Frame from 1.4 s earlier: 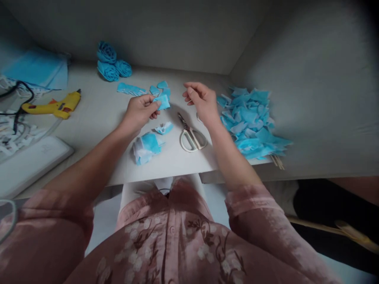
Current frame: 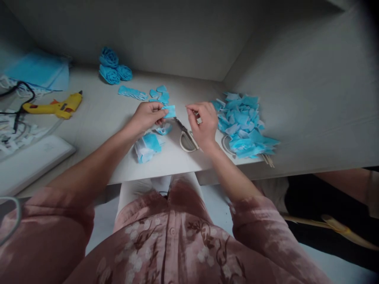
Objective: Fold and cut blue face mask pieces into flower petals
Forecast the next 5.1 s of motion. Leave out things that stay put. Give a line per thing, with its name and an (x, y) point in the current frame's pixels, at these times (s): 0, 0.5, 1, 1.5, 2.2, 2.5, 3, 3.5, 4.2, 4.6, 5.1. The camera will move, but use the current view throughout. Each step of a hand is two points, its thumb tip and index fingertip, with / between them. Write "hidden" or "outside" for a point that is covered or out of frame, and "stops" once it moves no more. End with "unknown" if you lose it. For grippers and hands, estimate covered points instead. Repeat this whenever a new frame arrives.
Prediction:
small folded blue mask piece: (169, 112) (170, 112) (170, 113) (170, 115) (169, 109) (170, 108) (166, 105) (167, 105) (167, 107) (168, 109) (169, 112)
left hand: (168, 112)/(164, 116) (170, 112)/(165, 116) (170, 113)/(167, 116) (170, 116)/(166, 119) (173, 116)/(169, 116) (168, 107)/(165, 113) (162, 104)/(162, 112) (164, 105)/(162, 114) (165, 107)/(163, 115) (168, 109)/(164, 115) (170, 112)/(163, 119)
right hand: (190, 110)/(185, 110) (178, 112)/(174, 114) (174, 114)/(172, 119) (178, 110)/(172, 101) (171, 108)/(169, 98) (171, 109)/(171, 99) (183, 116)/(179, 116) (182, 118)/(178, 118) (185, 110)/(181, 112) (180, 97)/(175, 101) (179, 107)/(174, 107)

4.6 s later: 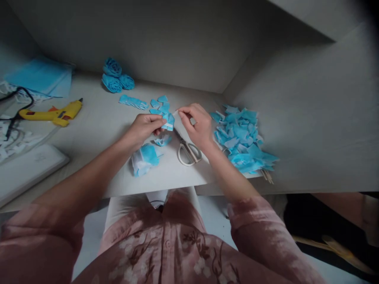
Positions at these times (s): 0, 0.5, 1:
right hand: (180, 112)/(175, 114) (178, 120)/(173, 120) (176, 123)/(170, 122)

